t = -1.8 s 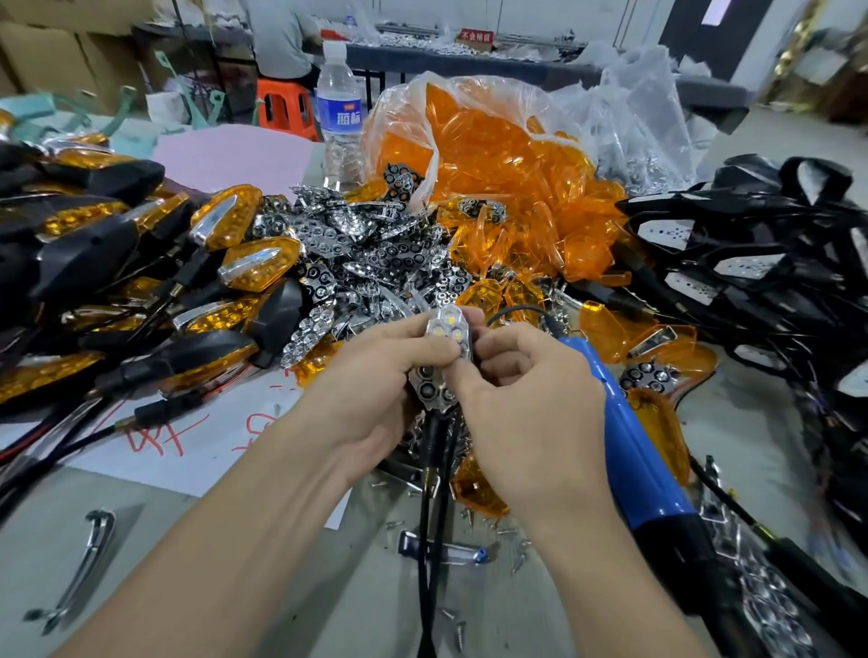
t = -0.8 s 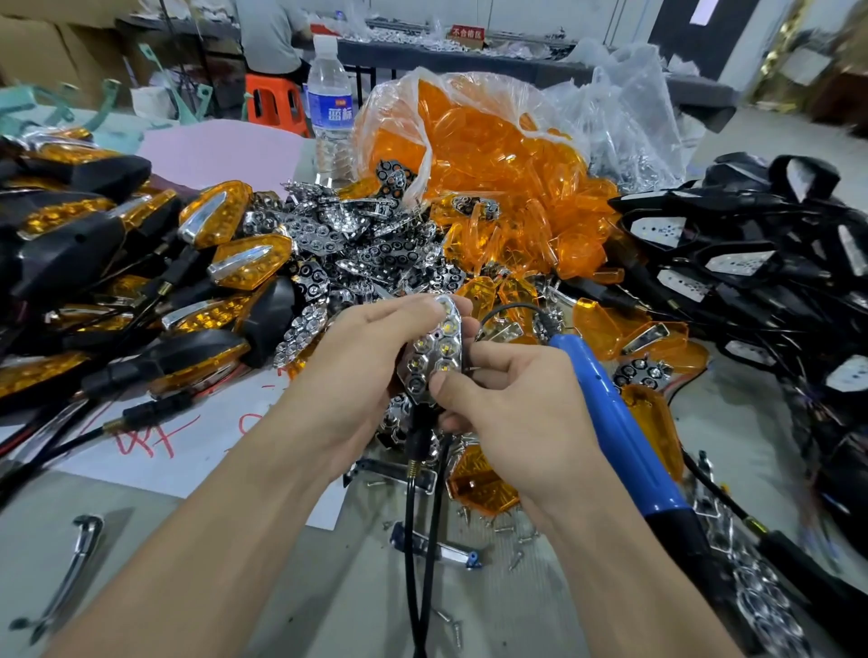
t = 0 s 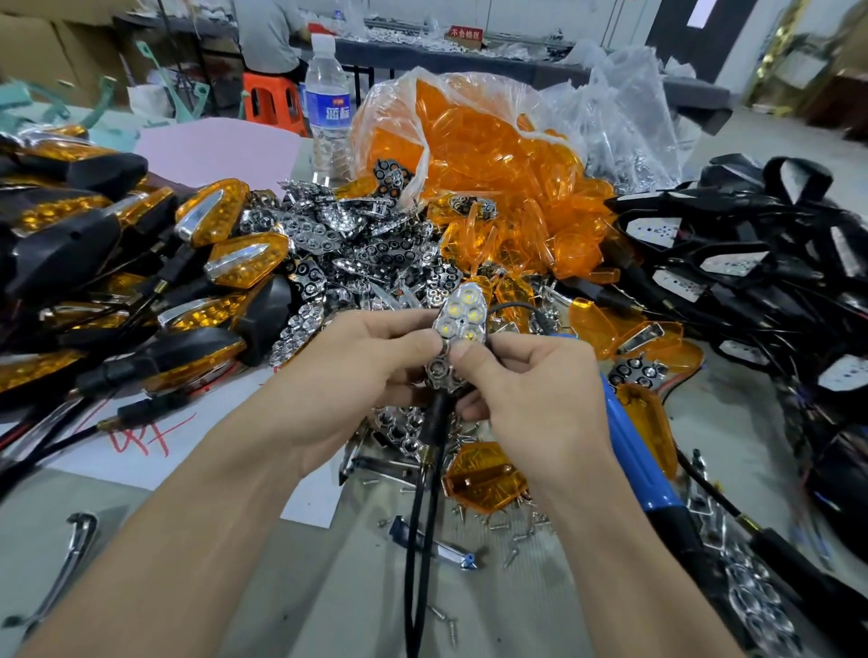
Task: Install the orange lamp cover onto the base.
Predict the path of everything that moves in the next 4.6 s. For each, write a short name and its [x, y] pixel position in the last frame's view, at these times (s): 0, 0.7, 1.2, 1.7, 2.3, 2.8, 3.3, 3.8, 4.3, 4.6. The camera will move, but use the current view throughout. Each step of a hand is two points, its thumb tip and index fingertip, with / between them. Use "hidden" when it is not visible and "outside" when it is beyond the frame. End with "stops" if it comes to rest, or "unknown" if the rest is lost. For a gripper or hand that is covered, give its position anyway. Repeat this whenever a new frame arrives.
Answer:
black lamp base with chrome LED reflector and cable: [454, 342] [418, 342] [433, 360] [421, 356] [418, 368] [441, 363] [444, 360] [424, 362] [437, 350] [437, 336]
orange lamp cover with chrome strip: [484, 476] [486, 478] [490, 355] [457, 335] [437, 332] [456, 329] [462, 328] [443, 334] [467, 325] [462, 325]
left hand: [442, 335]/[474, 330] [420, 326]/[426, 307] [444, 353]/[453, 332] [434, 337]/[444, 327] [437, 322]/[441, 316] [428, 320]/[447, 295] [433, 320]/[444, 294] [436, 310]/[443, 293] [458, 311]/[463, 287] [457, 325]/[473, 280]
right hand: [451, 342]/[450, 364] [496, 464]/[451, 433] [509, 360]/[466, 319] [470, 348]/[473, 309] [427, 373]/[435, 306] [440, 365]/[448, 323] [441, 367]/[443, 343] [426, 383]/[412, 324] [443, 362]/[467, 322] [434, 361]/[462, 339]

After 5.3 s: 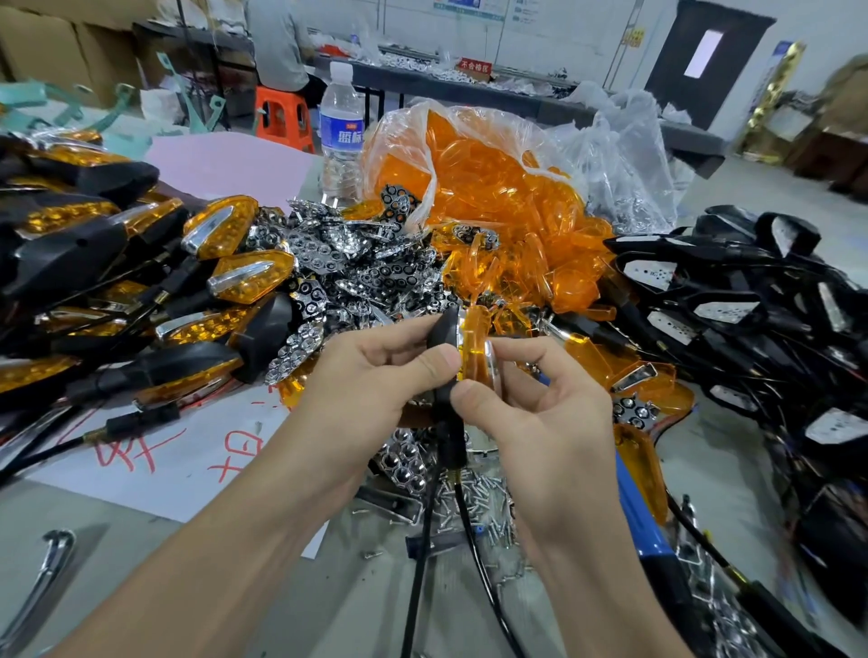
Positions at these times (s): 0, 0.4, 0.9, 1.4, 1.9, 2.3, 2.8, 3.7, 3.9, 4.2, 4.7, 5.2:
black lamp base with chrome LED reflector and cable: [446, 377] [444, 375] [438, 367] [435, 366] [442, 369] [418, 381] [483, 380] [499, 375] [461, 376] [487, 358] [466, 374] [447, 358]
orange lamp cover with chrome strip: [476, 353] [477, 351] [469, 345] [468, 343] [471, 346] [441, 361] [460, 355] [529, 339] [517, 340] [523, 364] [520, 366] [435, 327]
left hand: [453, 356]/[469, 327] [452, 355]/[462, 322] [444, 346]/[470, 318] [443, 346]/[463, 317] [453, 360]/[465, 323] [453, 331]/[464, 332] [445, 312]/[477, 301] [524, 393]/[525, 326] [514, 378]/[526, 339] [522, 404]/[522, 318] [514, 422]/[521, 317] [428, 352]/[438, 350]
right hand: [453, 394]/[466, 356] [445, 396]/[468, 360] [448, 384]/[461, 336] [451, 384]/[474, 305] [444, 388]/[468, 317] [423, 394]/[442, 316] [470, 362]/[443, 341] [545, 340]/[490, 327] [529, 337]/[489, 314] [523, 363]/[503, 318] [538, 344]/[502, 333] [485, 491]/[475, 489]

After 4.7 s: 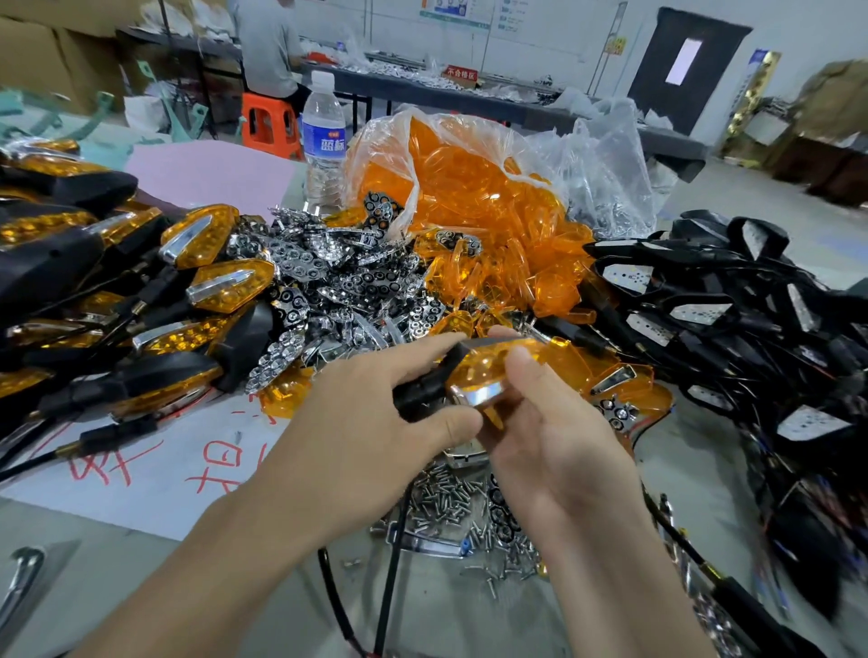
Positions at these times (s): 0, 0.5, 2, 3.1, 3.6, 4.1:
black lamp base with chrome LED reflector and cable: [441, 380] [425, 363] [451, 381] [368, 353] [368, 356] [383, 360]
orange lamp cover with chrome strip: [494, 370] [414, 333] [419, 384] hidden hidden hidden
blue electric screwdriver: [596, 515] [596, 515] hidden [573, 457] [644, 365] [680, 334]
left hand: [486, 426]/[492, 323] [406, 358]/[416, 356] [481, 398]/[472, 428] [379, 317]/[406, 351] [373, 324]/[393, 355] [393, 341]/[405, 377]
right hand: [510, 349]/[478, 338] [464, 495]/[454, 493] [480, 386]/[473, 383] [542, 457]/[578, 447] [602, 358]/[618, 317] [587, 377]/[594, 359]

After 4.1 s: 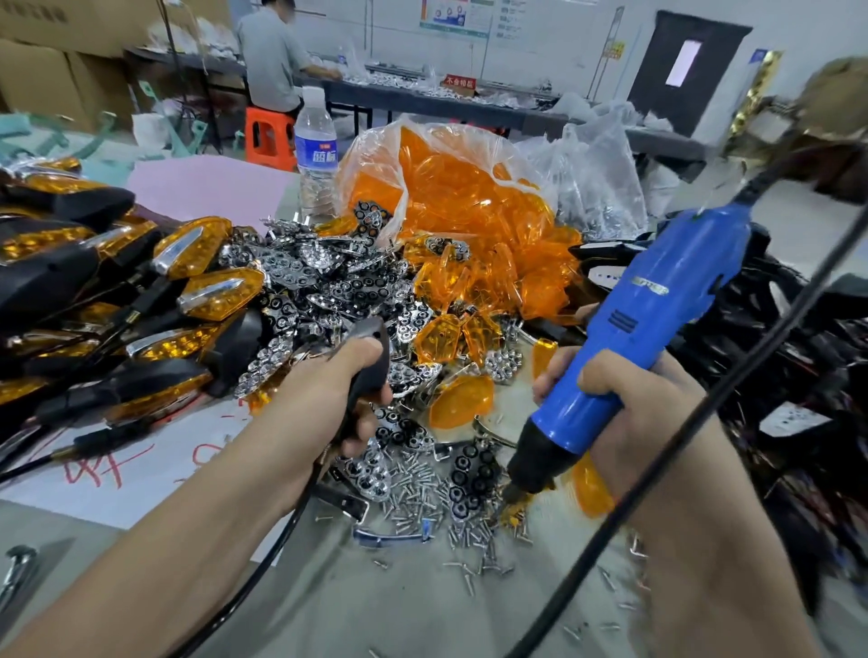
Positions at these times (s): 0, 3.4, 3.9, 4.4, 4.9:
black lamp base with chrome LED reflector and cable: [366, 364] [315, 332] [337, 356] [380, 353] [423, 350]
orange lamp cover with chrome strip: hidden hidden [376, 356] [416, 365] [450, 366]
blue electric screwdriver: [637, 332] [573, 397] [525, 395] [531, 420] [531, 420]
left hand: [375, 345]/[388, 380] [297, 298]/[329, 336] [411, 391]/[387, 322] [420, 394]/[419, 326] [426, 375]/[436, 322]
right hand: [562, 377]/[561, 358] [561, 335]/[522, 344] [498, 395]/[540, 402] [420, 384]/[417, 335] [449, 376]/[436, 319]

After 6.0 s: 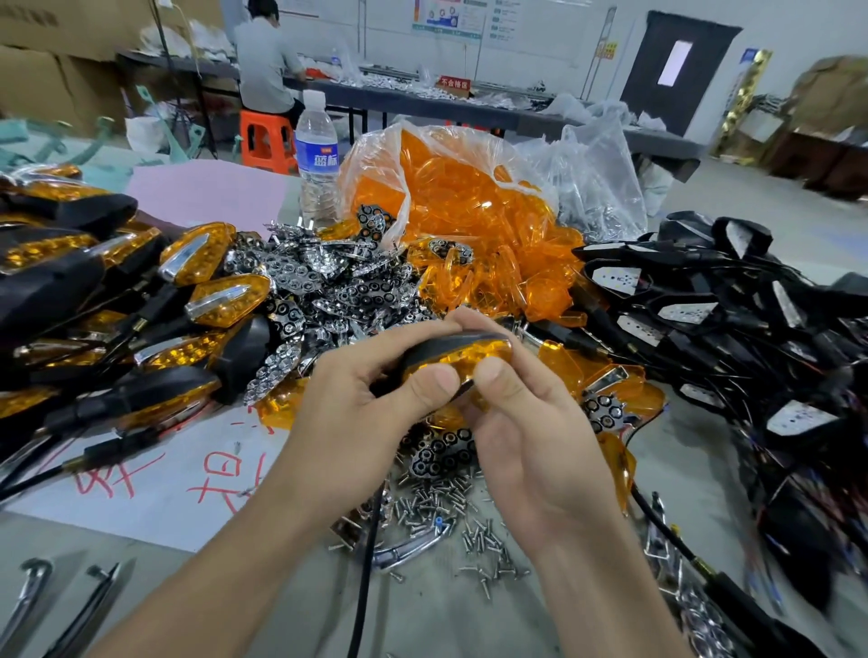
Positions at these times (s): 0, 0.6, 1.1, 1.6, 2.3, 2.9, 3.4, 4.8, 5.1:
black lamp base with chrome LED reflector and cable: [437, 349] [430, 371] [410, 392] [440, 369] [454, 380] [454, 398] [454, 443] [411, 411] [419, 414]
orange lamp cover with chrome strip: [461, 364] [461, 388] [400, 365] [414, 354] [426, 359] [434, 368] [435, 398] [433, 380] [441, 389]
left hand: [456, 371]/[463, 317] [443, 380]/[473, 355] [373, 317]/[406, 303] [428, 380]/[419, 305] [438, 387]/[444, 325] [442, 393]/[450, 345] [425, 359]/[442, 395] [424, 375]/[431, 391] [427, 390]/[444, 391]
right hand: [475, 363]/[454, 317] [441, 407]/[428, 360] [386, 403]/[404, 315] [387, 430]/[402, 365] [408, 432]/[413, 372] [409, 449]/[412, 400] [443, 359]/[388, 366] [416, 414]/[399, 382] [414, 425]/[397, 413]

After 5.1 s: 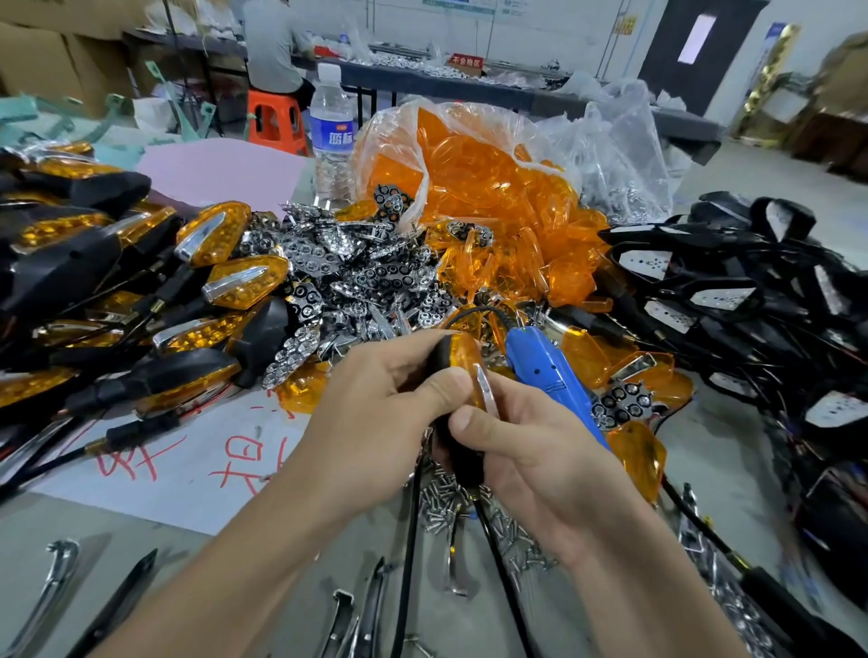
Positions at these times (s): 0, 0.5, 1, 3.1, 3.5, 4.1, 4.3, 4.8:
black lamp base with chrome LED reflector and cable: [448, 400] [459, 383] [488, 384] [421, 423] [457, 415] [467, 370] [487, 369] [507, 391]
orange lamp cover with chrome strip: [471, 374] [469, 374] [469, 379] [430, 384] [474, 351] [496, 366] [519, 367] [540, 392]
left hand: [457, 375]/[474, 376] [466, 349]/[493, 305] [451, 342]/[494, 341] [431, 328]/[459, 333] [471, 330]/[492, 339] [521, 394]/[518, 328] [533, 436]/[538, 339] [561, 481]/[532, 371]
right hand: [444, 411]/[423, 399] [462, 379]/[441, 347] [476, 377]/[456, 326] [418, 396]/[400, 332] [462, 359]/[454, 323] [516, 345]/[467, 328] [549, 331]/[481, 322] [555, 332]/[499, 341]

